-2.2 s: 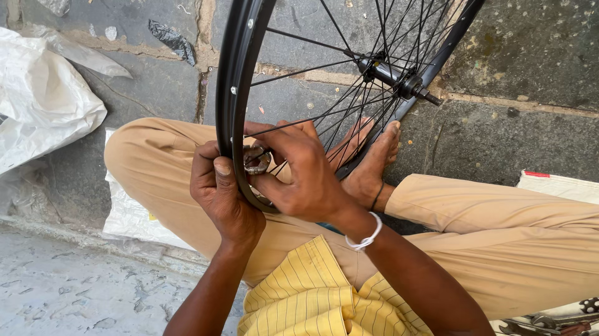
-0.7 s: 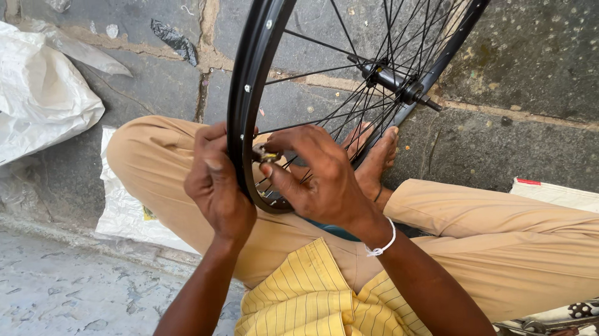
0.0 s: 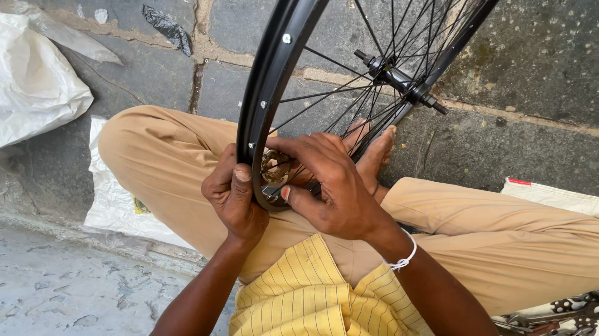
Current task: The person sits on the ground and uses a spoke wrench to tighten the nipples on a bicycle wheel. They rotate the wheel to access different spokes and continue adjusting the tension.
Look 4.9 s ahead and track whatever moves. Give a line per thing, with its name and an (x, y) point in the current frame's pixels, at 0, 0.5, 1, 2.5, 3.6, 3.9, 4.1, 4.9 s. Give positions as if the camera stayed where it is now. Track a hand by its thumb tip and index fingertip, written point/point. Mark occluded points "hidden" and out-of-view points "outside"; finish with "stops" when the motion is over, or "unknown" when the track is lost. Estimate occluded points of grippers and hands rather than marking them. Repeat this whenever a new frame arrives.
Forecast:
round metal spoke wrench: (274, 167) (275, 168) (275, 167) (258, 155) (258, 152) (258, 152) (254, 147) (265, 133)
left hand: (242, 165)/(260, 171) (244, 169)/(254, 162) (245, 172)/(254, 159) (219, 161)/(248, 163) (226, 164)/(233, 145) (226, 162)/(235, 143) (222, 153)/(232, 144) (186, 141)/(230, 128)
right hand: (286, 195)/(274, 145) (292, 160)/(287, 144) (288, 168)/(273, 127) (271, 176)/(266, 125) (265, 157)/(257, 111) (263, 161)/(259, 113) (263, 167)/(262, 135) (263, 145)/(274, 119)

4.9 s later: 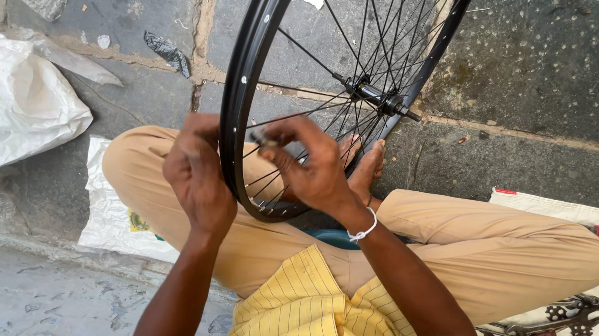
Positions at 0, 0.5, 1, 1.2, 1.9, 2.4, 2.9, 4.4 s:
round metal spoke wrench: (263, 142) (262, 162) (259, 164) (268, 169) (268, 167) (259, 164) (264, 165) (268, 167)
left hand: (193, 146)/(232, 136) (227, 166)/(241, 157) (228, 168)/(237, 158) (236, 176)/(247, 158) (233, 173)/(244, 155) (227, 163)/(240, 158) (232, 167)/(245, 157) (247, 167)/(257, 161)
right hand: (261, 152)/(271, 129) (264, 187)/(264, 142) (268, 182)/(264, 163) (269, 166)/(269, 140) (279, 171)/(275, 146) (268, 184)/(268, 160) (272, 179)/(262, 142) (275, 173)/(272, 148)

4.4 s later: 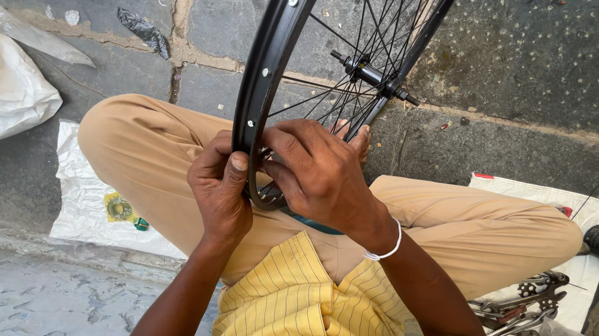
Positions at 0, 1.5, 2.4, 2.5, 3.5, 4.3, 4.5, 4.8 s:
black spoked bicycle wheel: (371, 75) (365, 108) (366, 99) (364, 94) (368, 52) (363, 52) (363, 56) (359, 56)
round metal spoke wrench: (265, 156) (340, 153) (348, 158) (348, 156) hidden (379, 112) stops
left hand: (243, 156)/(251, 150) (283, 174)/(295, 160) (263, 159)/(278, 151) (261, 159)/(277, 150) (218, 138)/(244, 133) (235, 137)/(258, 130) (238, 140)/(261, 131) (242, 144)/(261, 138)
right hand: (270, 163)/(270, 135) (333, 158)/(332, 154) (337, 159)/(342, 156) (337, 159)/(341, 154) (391, 109)/(396, 101) (370, 120)/(378, 115) (371, 125)/(375, 119) (370, 124)/(374, 121)

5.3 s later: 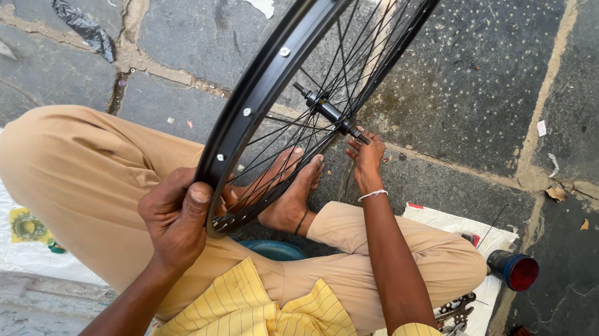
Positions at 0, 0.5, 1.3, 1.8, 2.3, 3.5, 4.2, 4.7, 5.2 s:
black spoked bicycle wheel: (328, 111) (330, 105) (325, 115) (340, 104) (333, 111) (342, 127) stops
round metal spoke wrench: hidden hidden hidden (442, 73) (386, 125) (260, 162) (222, 176) (222, 173) (226, 171)
left hand: (203, 189)/(219, 173) (167, 187)/(195, 177) (158, 188)/(182, 178) (187, 169)/(208, 166) (201, 166)/(221, 157) (197, 171)/(211, 184) (183, 169)/(193, 170) (186, 175)/(191, 166) (188, 169)/(195, 166)
right hand: (358, 132)/(360, 132) (391, 88)/(385, 94) (432, 21)/(428, 33) (455, 53)/(439, 68) (414, 112)/(388, 121) (247, 184)/(270, 151) (232, 204)/(228, 151) (225, 187)/(221, 134) (232, 187)/(238, 158)

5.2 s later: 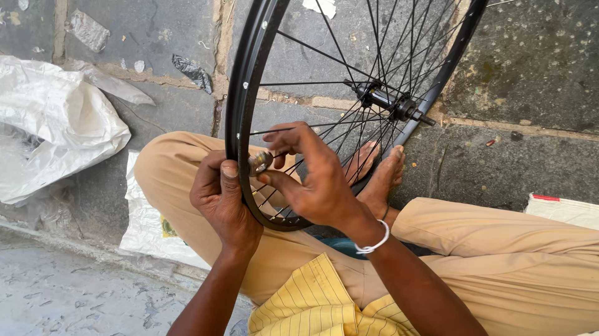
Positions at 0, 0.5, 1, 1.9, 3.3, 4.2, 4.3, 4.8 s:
black spoked bicycle wheel: (383, 99) (379, 97) (366, 97) (357, 90) stops
left hand: (227, 164)/(240, 161) (224, 162)/(234, 159) (195, 162)/(230, 145) (232, 163)/(242, 166) (237, 164)/(250, 159) (237, 169)/(248, 163) (242, 163)/(253, 163) (238, 168)/(248, 160)
right hand: (270, 176)/(268, 149) (257, 186)/(253, 151) (254, 168)/(259, 145) (259, 166)/(260, 155) (266, 190)/(266, 158) (265, 186)/(264, 153) (272, 176)/(271, 157) (270, 185)/(268, 152)

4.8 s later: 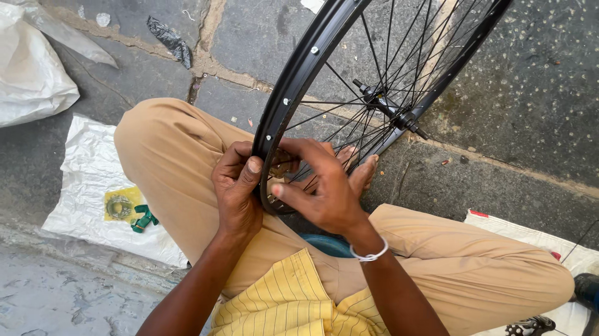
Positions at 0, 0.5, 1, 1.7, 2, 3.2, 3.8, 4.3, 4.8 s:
round metal spoke wrench: (280, 165) (285, 167) (299, 143) (272, 138) (274, 138) (261, 133) (272, 139) (305, 150) (271, 162)
left hand: (254, 161)/(260, 154) (255, 161)/(260, 152) (238, 126)/(255, 144) (242, 135)/(246, 135) (240, 133)/(244, 135) (234, 128)/(241, 132) (244, 127)/(253, 124) (251, 159)/(268, 173) (242, 158)/(250, 150)
right hand: (281, 183)/(284, 149) (287, 174)/(294, 152) (290, 161)/(300, 145) (274, 156)/(276, 120) (277, 150)/(277, 127) (265, 154)/(261, 118) (266, 155)/(277, 138) (296, 167)/(305, 137) (278, 173)/(278, 142)

